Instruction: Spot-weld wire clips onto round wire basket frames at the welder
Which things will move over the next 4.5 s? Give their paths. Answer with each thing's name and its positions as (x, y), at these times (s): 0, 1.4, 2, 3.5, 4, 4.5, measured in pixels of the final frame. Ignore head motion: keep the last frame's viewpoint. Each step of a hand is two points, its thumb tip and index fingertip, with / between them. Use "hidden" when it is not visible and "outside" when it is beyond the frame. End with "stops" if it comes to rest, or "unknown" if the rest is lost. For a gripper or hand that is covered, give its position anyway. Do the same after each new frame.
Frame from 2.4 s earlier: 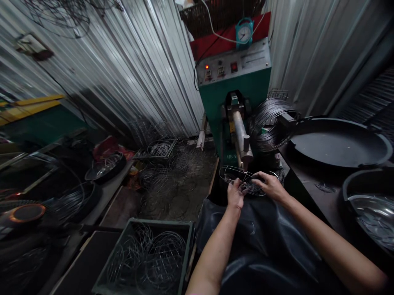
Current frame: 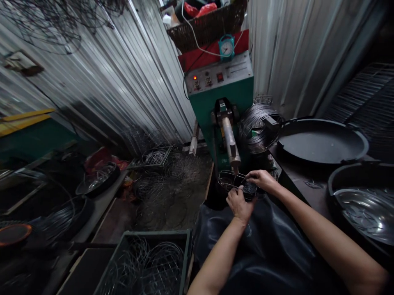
left hand: (257, 197)/(245, 188) (239, 185)/(234, 185) (236, 184)/(234, 181) unknown
right hand: (248, 180)/(245, 180) (248, 177)/(244, 178) (247, 181)/(245, 178) (271, 212)/(270, 205) (279, 212)/(275, 205) (277, 224)/(274, 217)

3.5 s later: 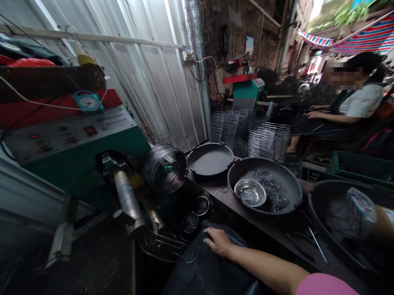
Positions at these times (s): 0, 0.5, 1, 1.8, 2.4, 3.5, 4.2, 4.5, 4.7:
round wire basket frame: (165, 245) (165, 245) (165, 245) (165, 245) (165, 245) (165, 245) (168, 246) (168, 249) (159, 261)
small bent wire clip: (193, 257) (193, 257) (193, 257) (193, 257) (205, 290) hidden hidden hidden hidden
right hand: (206, 241)/(203, 234) (210, 236)/(206, 230) (212, 251)/(209, 244) (220, 268)/(214, 265) (209, 274)/(204, 279) outside unknown

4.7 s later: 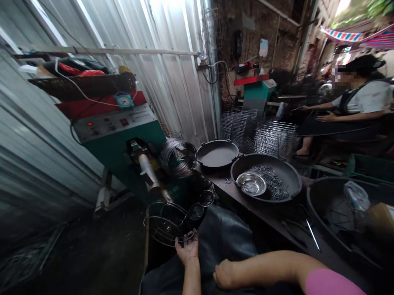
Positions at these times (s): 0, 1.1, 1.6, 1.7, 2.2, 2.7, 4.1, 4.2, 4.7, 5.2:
round wire basket frame: (169, 224) (153, 238) (176, 241) (180, 242) (203, 245) (195, 250) (197, 245) (197, 245) (162, 230) (158, 219)
small bent wire clip: hidden (218, 239) hidden hidden hidden (227, 226) (229, 224) (230, 222) (228, 219) (226, 219)
left hand: (180, 236)/(184, 236) (159, 258)/(164, 259) unknown
right hand: (219, 281)/(220, 281) (220, 246)/(217, 247) (232, 227)/(230, 226) (230, 226)/(228, 225) (231, 231)/(232, 230) (224, 224)/(223, 224) (228, 226)/(229, 225) (228, 224)/(228, 224) (224, 223)/(225, 222) (221, 222)/(223, 221)

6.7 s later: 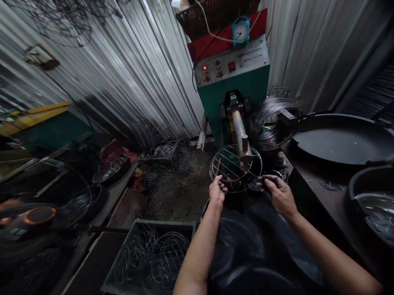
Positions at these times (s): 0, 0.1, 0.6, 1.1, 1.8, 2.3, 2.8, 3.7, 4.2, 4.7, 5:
small bent wire clip: (259, 179) (251, 179) (251, 181) (251, 182) (249, 178) hidden hidden hidden hidden hidden hidden
right hand: (265, 179)/(263, 178) (255, 179)/(252, 178) (251, 183)/(250, 184) (251, 182)/(250, 183) (251, 179)/(249, 180) (250, 177)/(248, 178) (283, 212)/(279, 207) (286, 220)/(281, 215) (287, 221)/(282, 215) (291, 222)/(289, 218) (298, 223)/(297, 223)

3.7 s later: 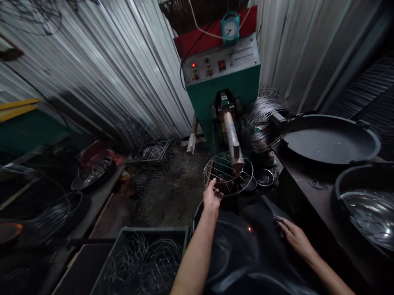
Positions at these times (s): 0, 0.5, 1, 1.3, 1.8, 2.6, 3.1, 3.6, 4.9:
right hand: (278, 223)/(273, 217) (279, 223)/(274, 217) (282, 224)/(281, 220) (290, 225)/(288, 225) (269, 200)/(264, 196) (242, 185)/(241, 185) (240, 180)/(239, 180) (273, 209)/(270, 210) (243, 185)/(241, 186)

